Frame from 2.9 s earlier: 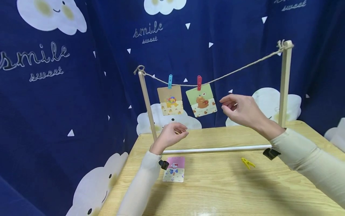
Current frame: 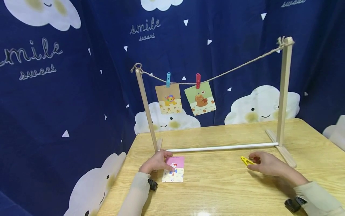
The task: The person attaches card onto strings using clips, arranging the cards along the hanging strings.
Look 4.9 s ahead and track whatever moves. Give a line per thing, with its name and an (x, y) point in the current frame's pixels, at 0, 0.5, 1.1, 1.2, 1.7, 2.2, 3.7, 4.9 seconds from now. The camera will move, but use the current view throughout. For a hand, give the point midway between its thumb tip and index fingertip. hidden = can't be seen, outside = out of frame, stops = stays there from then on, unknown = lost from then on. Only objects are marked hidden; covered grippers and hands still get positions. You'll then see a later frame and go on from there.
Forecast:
pink cartoon card: (173, 169) (175, 169) (175, 171) (175, 171) (175, 171) (175, 171) (180, 163) (184, 160)
left hand: (175, 162) (176, 163) (176, 164) (177, 164) (176, 164) (176, 164) (179, 151) (183, 149)

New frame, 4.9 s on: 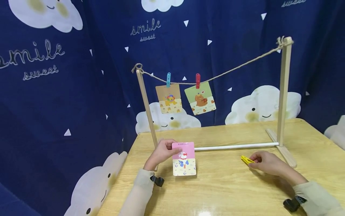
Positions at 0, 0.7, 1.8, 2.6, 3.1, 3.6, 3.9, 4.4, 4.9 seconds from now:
pink cartoon card: (184, 159) (187, 157) (196, 149) (207, 141) (211, 136) (214, 133) (216, 129) (218, 123) (223, 117)
yellow clothespin: (247, 160) (249, 155) (249, 141) (261, 119) (266, 105) (268, 85) (268, 75) (263, 64) (256, 49)
left hand: (183, 149) (185, 148) (195, 140) (205, 133) (209, 128) (211, 125) (213, 121) (214, 114) (219, 109)
right hand: (250, 163) (252, 157) (251, 143) (265, 122) (270, 108) (273, 88) (275, 76) (272, 63) (264, 46)

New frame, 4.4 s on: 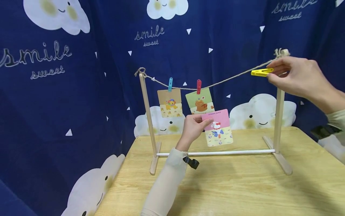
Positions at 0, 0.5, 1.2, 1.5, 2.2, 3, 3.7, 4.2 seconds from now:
pink cartoon card: (217, 128) (223, 122) (230, 114) (233, 111) (236, 106) (236, 101) (238, 99) (237, 98)
yellow clothespin: (262, 73) (255, 59) (245, 58) (243, 60) (240, 66) (237, 74) (237, 77) (236, 78)
left hand: (214, 119) (219, 114) (226, 106) (228, 105) (233, 99) (233, 95) (234, 93) (233, 92)
right hand: (270, 73) (263, 56) (250, 54) (249, 55) (245, 61) (244, 68) (242, 71) (241, 73)

